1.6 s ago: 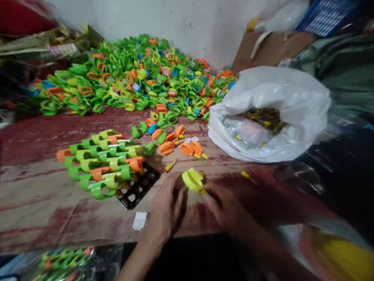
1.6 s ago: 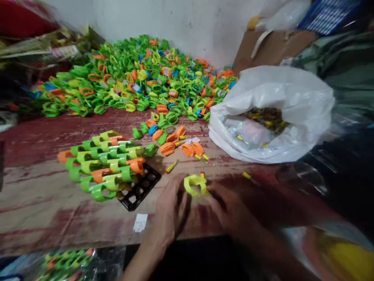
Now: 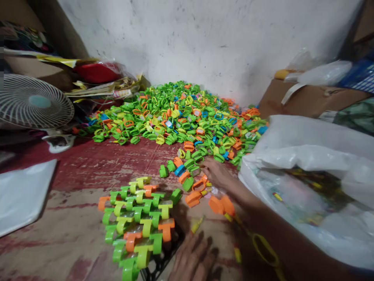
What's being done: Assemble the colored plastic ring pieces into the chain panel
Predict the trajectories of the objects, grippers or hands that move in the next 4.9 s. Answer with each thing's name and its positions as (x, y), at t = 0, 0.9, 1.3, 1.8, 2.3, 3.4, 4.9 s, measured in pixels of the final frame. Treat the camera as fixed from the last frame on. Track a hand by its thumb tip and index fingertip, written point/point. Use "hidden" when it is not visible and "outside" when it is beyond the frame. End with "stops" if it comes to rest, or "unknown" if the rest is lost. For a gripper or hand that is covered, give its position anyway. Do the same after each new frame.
green plastic ring piece: hidden (262, 233) (242, 243) outside outside outside (176, 217)
small yellow-capped tube: hidden hidden (279, 195) (228, 255) (234, 264) outside hidden
left hand: (212, 274)/(215, 257) (239, 208)/(233, 211) (230, 221)/(232, 236) (215, 253)/(214, 268) (218, 252)/(223, 275) outside (177, 220)/(179, 197)
right hand: (205, 170)/(201, 172) (261, 221)/(251, 215) (279, 195)/(278, 198) (232, 259)/(227, 258) (237, 261)/(232, 263) (245, 280)/outside (184, 235)/(171, 226)

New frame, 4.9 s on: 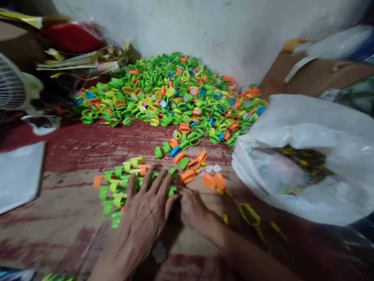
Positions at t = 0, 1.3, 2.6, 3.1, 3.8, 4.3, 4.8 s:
orange plastic ring piece with stem: (188, 176) (207, 205) (200, 211) (200, 206) (200, 203) (201, 196) (190, 228)
black tray filled with colored rings: (130, 190) (144, 192) (148, 195) (147, 192) (147, 198) (139, 190) (152, 187)
left hand: (172, 192)/(174, 173) (152, 249)/(151, 233) (154, 241)/(158, 230) (156, 241)/(158, 233) (156, 242)/(158, 237) (161, 239)/(167, 225) (158, 238)/(148, 223)
right hand: (180, 205)/(169, 198) (207, 219)/(203, 213) (187, 230)/(193, 234) (200, 229)/(203, 224) (209, 219)/(207, 209) (212, 216)/(206, 208) (172, 232)/(169, 232)

